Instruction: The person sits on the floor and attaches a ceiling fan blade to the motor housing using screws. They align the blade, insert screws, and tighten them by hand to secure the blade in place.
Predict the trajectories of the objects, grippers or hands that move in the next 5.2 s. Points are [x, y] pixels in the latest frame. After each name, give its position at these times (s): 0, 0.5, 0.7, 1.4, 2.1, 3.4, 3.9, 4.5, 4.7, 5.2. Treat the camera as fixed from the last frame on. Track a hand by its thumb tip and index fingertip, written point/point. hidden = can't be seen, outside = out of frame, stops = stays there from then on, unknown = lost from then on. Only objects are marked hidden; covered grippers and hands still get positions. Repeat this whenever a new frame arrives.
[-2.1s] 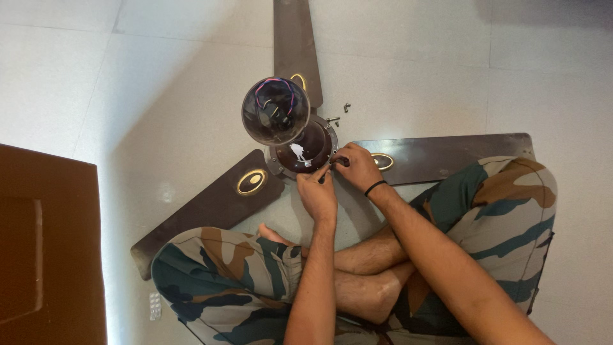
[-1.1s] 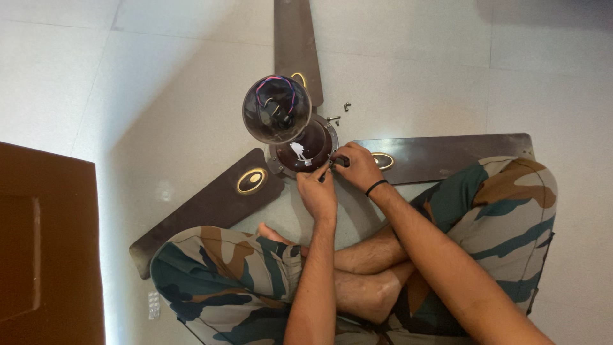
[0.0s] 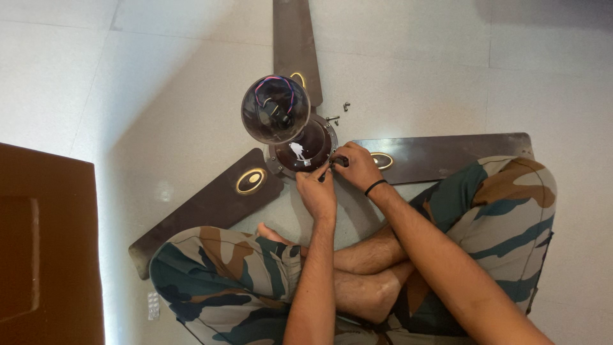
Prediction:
short black screwdriver: [341, 160] [341, 160] [340, 160] [340, 159] [341, 159] [340, 159] [340, 159] [341, 158] [342, 159] [384, 149]
right hand: [335, 164]/[333, 157] [336, 164]/[334, 156] [336, 163]/[333, 156] [336, 163]/[334, 156] [335, 162]/[334, 156] [335, 163]/[333, 157] [335, 162]/[333, 157] [335, 165]/[340, 156] [335, 165]/[340, 155] [394, 175]/[380, 143]

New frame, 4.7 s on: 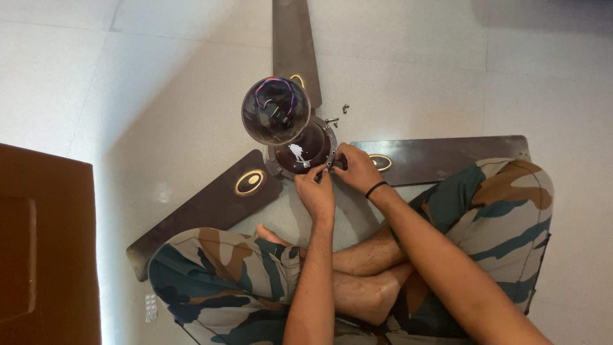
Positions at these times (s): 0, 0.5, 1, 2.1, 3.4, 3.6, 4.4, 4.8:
brown fan blade with gold oval: [434, 158] [444, 160] [442, 162] [436, 172] [422, 170] [422, 170] [422, 170] [437, 171]
short black screwdriver: [341, 162] [383, 152] hidden hidden [345, 142] [345, 142] [348, 140] hidden
right hand: [334, 168]/[339, 157] [392, 178]/[379, 147] [392, 196]/[369, 147] [364, 183]/[357, 136] [334, 145]/[333, 138] [335, 145]/[333, 138] [337, 142]/[338, 121] [366, 185]/[362, 133]

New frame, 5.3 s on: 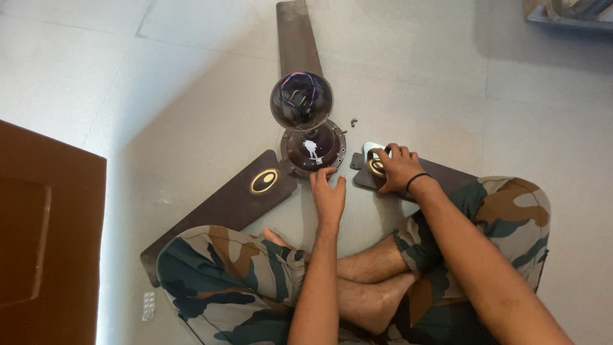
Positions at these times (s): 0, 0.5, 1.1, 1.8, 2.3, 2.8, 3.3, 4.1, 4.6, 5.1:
brown fan blade with gold oval: [444, 182] [444, 185] [425, 181] [425, 181] [425, 181] [425, 181] [425, 181] [444, 185] [443, 181] [440, 180]
right hand: [382, 199]/[372, 152] [377, 198]/[375, 149] [353, 152]/[352, 141] [345, 151]/[342, 143] [344, 150]/[341, 145] [344, 151]/[341, 145] [347, 153]/[346, 140] [380, 198]/[378, 150] [381, 196]/[378, 145] [377, 196]/[370, 148]

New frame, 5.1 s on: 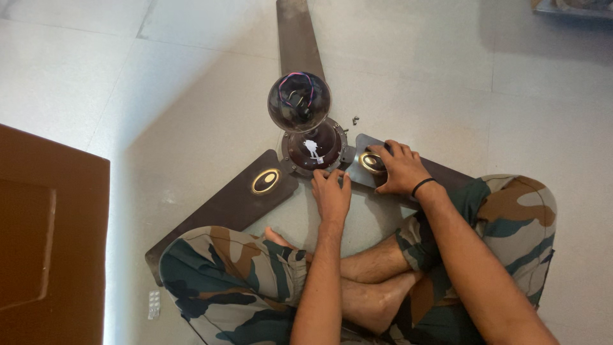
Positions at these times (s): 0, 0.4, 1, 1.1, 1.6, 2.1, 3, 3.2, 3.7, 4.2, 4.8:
short black screwdriver: hidden [385, 149] [385, 149] [385, 149] [385, 149] [384, 148] [385, 148] [385, 148] [386, 147] [395, 129] [372, 116]
right hand: [379, 196]/[371, 147] [376, 196]/[368, 149] [376, 197]/[367, 150] [375, 197]/[368, 150] [375, 198]/[367, 150] [375, 196]/[367, 150] [376, 197]/[367, 150] [376, 196]/[367, 149] [374, 195]/[369, 144] [377, 133]/[392, 119] [366, 120]/[362, 113]

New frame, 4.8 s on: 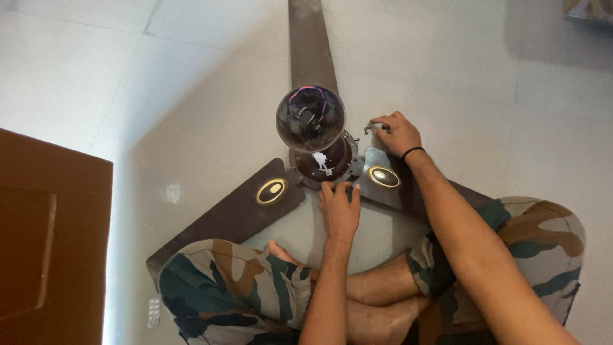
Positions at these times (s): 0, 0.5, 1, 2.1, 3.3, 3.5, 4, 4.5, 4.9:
short black screwdriver: [384, 127] [391, 129] [413, 135] [390, 191] [372, 204] [371, 203] [374, 199] stops
small metal screw: [370, 125] [383, 132] hidden [373, 195] [354, 210] [350, 209] [357, 204] stops
left hand: [359, 189]/[349, 186] [357, 189]/[347, 186] [364, 213]/[355, 209] [371, 219]/[364, 206] [347, 208]/[354, 212] [344, 205]/[355, 212] [353, 202]/[363, 207] [348, 200]/[360, 210] [347, 203]/[359, 208]
right hand: [377, 131]/[373, 123] [384, 132]/[384, 128] [404, 138]/[409, 134] [379, 193]/[376, 190] [356, 209]/[353, 204] [355, 210]/[353, 204] [360, 207]/[363, 201] [356, 206]/[357, 201] [355, 208]/[355, 202]

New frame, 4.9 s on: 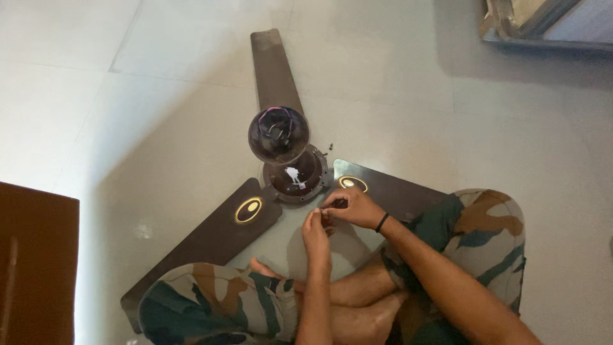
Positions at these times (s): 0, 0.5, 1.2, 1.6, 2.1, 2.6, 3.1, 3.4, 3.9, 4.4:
short black screwdriver: [339, 203] [339, 204] [341, 168] [335, 170] stops
small metal screw: [321, 210] [322, 210] [328, 168] [323, 171] stops
left hand: [316, 211]/[328, 214] [319, 210]/[329, 216] [337, 213]/[337, 211] [340, 215]/[337, 213] [340, 215]/[338, 212] [338, 213]/[336, 210] [334, 204]/[327, 210] [336, 201]/[334, 208] [335, 198]/[336, 192] [334, 198]/[331, 189]
right hand: [324, 213]/[324, 208] [325, 213]/[326, 207] [333, 171]/[330, 166] [329, 174]/[325, 169] [328, 176]/[324, 169] [326, 175]/[324, 168] stops

